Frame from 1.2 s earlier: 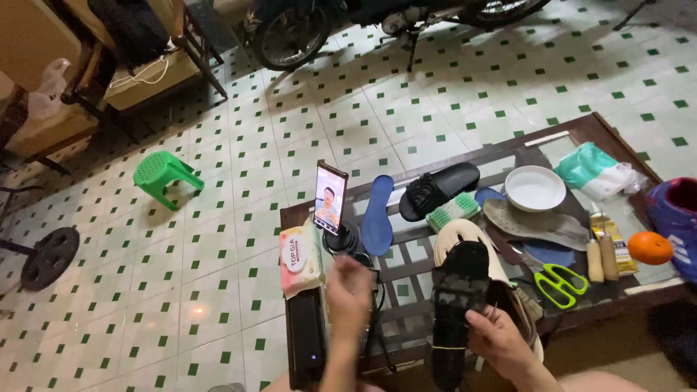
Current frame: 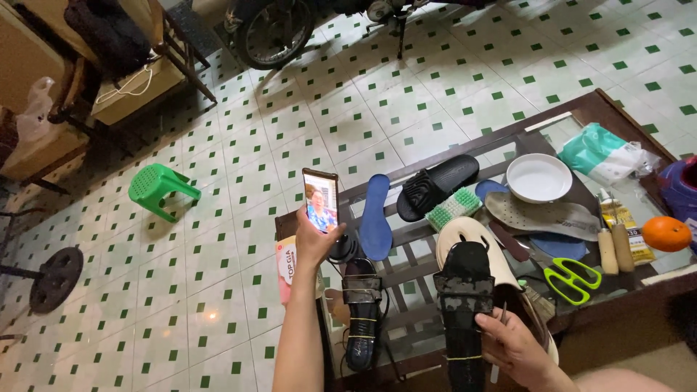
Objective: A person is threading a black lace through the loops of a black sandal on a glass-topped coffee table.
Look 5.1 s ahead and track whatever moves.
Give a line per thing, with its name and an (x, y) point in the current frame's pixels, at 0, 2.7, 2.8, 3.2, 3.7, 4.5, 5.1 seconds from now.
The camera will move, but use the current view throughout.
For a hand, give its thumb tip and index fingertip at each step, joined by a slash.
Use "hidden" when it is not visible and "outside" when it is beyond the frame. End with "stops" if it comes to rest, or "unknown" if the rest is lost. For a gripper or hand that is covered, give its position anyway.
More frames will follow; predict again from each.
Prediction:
black sandal with camouflage strap: (466, 310) (464, 315) (465, 316) (463, 316) (451, 317) (418, 360) (405, 367)
black lace: hidden hidden hidden hidden hidden (438, 377) (416, 389)
metal tweezers: (500, 340) (499, 338) (498, 339) (496, 340) (489, 338) (480, 380) outside
right hand: (479, 316)/(488, 327) (477, 315)/(485, 324) (476, 315)/(484, 325) (475, 317)/(484, 328) (460, 319)/(448, 317) (451, 375)/(448, 381) outside

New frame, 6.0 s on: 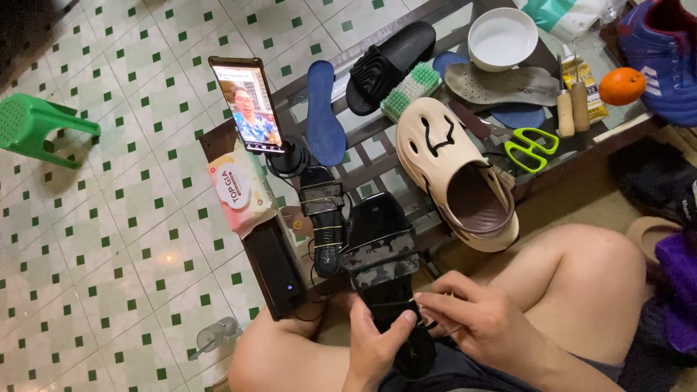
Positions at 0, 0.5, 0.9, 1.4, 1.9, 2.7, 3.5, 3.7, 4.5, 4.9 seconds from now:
black sandal with camouflage strap: (388, 279) (393, 284) (390, 283) (390, 273) (397, 263) (397, 262) (384, 268) (383, 269) (390, 274) (392, 277)
black lace: (403, 303) (407, 311) (403, 313) (404, 303) (410, 290) (404, 293) (408, 300) (405, 301) (390, 304) (392, 306)
metal tweezers: (438, 322) (440, 339) (437, 346) (447, 313) (447, 309) (428, 311) hidden hidden (432, 295) (433, 296)
left hand: (411, 309)/(392, 288) (417, 319)/(396, 292) (415, 320)/(388, 295) (416, 305)/(387, 278) (419, 293)/(397, 257) (409, 298)/(394, 269) (397, 284)/(380, 270) (395, 285)/(387, 277) (391, 288)/(394, 280) (394, 289)/(393, 280)
right hand: (430, 311)/(416, 298) (438, 306)/(413, 307) (421, 313)/(421, 316) (416, 309)/(401, 296) (420, 293)/(412, 285) (416, 297)/(418, 293) (430, 307)/(434, 283) (449, 314)/(424, 292) (431, 302)/(426, 277) (431, 301)/(426, 278)

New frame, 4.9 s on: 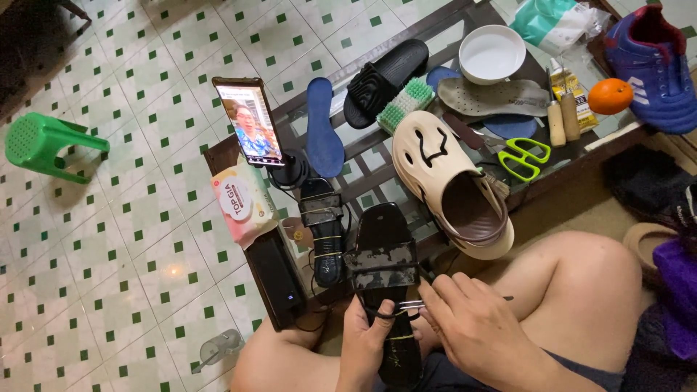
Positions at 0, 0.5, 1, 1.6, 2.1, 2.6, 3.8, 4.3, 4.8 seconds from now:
black lace: (388, 315) (389, 317) (393, 317) (393, 317) (395, 317) (394, 312) (399, 309) (402, 314) (394, 321)
metal tweezers: (427, 304) (430, 308) (430, 298) (420, 312) (418, 309) (419, 305) (418, 310) (443, 297) (472, 282)
left hand: (390, 298)/(390, 288) (391, 299)/(391, 285) (392, 298)/(392, 285) (393, 302)/(392, 290) (396, 301)/(394, 289) (397, 295)/(392, 286) (392, 308)/(390, 287) (391, 310)/(391, 292) (386, 315)/(386, 295)
right hand: (425, 309)/(420, 286) (415, 317)/(420, 287) (435, 296)/(434, 292) (423, 322)/(413, 302) (422, 313)/(414, 309) (424, 307)/(429, 316) (410, 310)/(391, 302) (420, 320)/(409, 317) (408, 315)/(395, 297)

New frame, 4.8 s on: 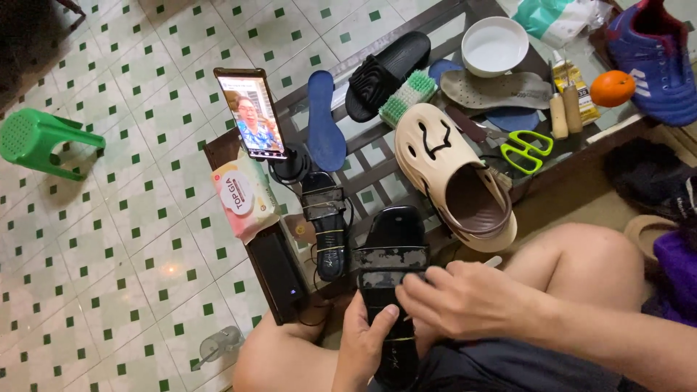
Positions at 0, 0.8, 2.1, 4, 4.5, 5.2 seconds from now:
black sandal with camouflage strap: (393, 287) (392, 283) (396, 287) (333, 275) (353, 280) (356, 279)
black lace: (401, 310) (413, 302) (432, 305) (521, 243) (519, 287) (400, 269)
metal tweezers: (479, 270) (429, 303) (471, 296) hidden (422, 304) (427, 296)
left hand: (392, 305)/(391, 286) (397, 302)/(390, 279) (397, 306)/(393, 287) (342, 293)/(328, 275) (367, 304)/(348, 282) (372, 303)/(354, 282)
right hand: (415, 304)/(402, 286) (426, 298)/(416, 293) (447, 313)/(472, 311) (619, 329)/(613, 305) (388, 303)/(392, 298) (393, 286)/(382, 266)

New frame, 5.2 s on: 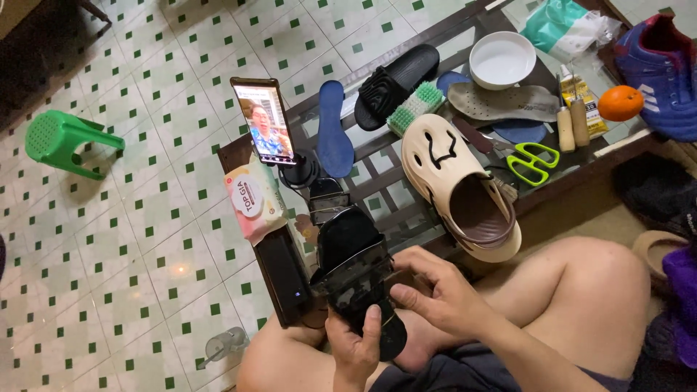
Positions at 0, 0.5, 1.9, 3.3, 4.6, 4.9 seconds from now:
black sandal with camouflage strap: (358, 283) (358, 282) (361, 279) (383, 285) stops
black lace: (401, 274) (425, 283) (424, 273) (416, 276) (393, 313) (391, 310)
metal tweezers: (427, 302) (430, 297) (423, 315) (433, 309) (410, 307) (408, 309)
left hand: (373, 308)/(356, 286) (374, 306)/(359, 287) (395, 304)/(371, 281) (396, 314)/(374, 291) (412, 313)/(390, 280) (400, 315)/(387, 280)
right hand: (393, 291)/(383, 271) (398, 301)/(410, 312) (401, 302)/(389, 295) (399, 327)/(416, 310) (414, 309)/(414, 307) (409, 313)/(411, 309)

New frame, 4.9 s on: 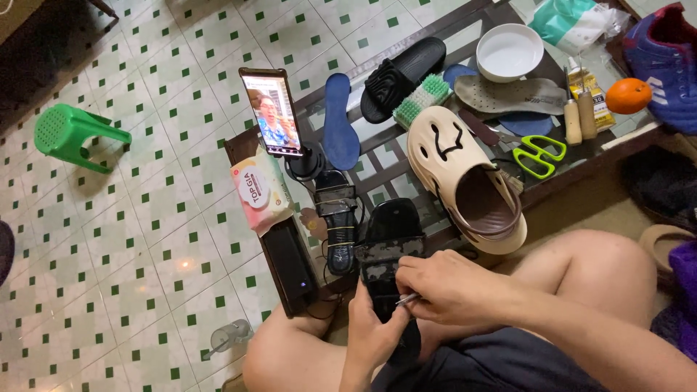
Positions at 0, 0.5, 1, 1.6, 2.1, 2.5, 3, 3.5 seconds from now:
black sandal with camouflage strap: (390, 274) (389, 267) (377, 270) (391, 276) (394, 285) (400, 287) (404, 286) (395, 284)
black lace: (395, 298) (396, 292) (392, 299) (396, 307) (394, 313) (410, 310) (414, 305) (425, 300)
metal tweezers: (412, 297) (432, 294) (435, 282) (424, 307) (431, 337) (437, 299) (434, 300) (451, 297)
left hand: (404, 303)/(391, 269) (398, 287)/(386, 272) (390, 283)/(376, 268) (398, 293)/(389, 271) (395, 298)/(389, 278) (397, 311)/(397, 277) (408, 301)/(401, 272) (400, 294)/(389, 270)
right hand: (413, 301)/(415, 297) (418, 303)/(415, 292) (411, 278)/(397, 265) (426, 290)/(418, 301) (413, 330)/(425, 321) (411, 319)/(423, 316) (417, 312)/(427, 312) (440, 311)/(469, 301)

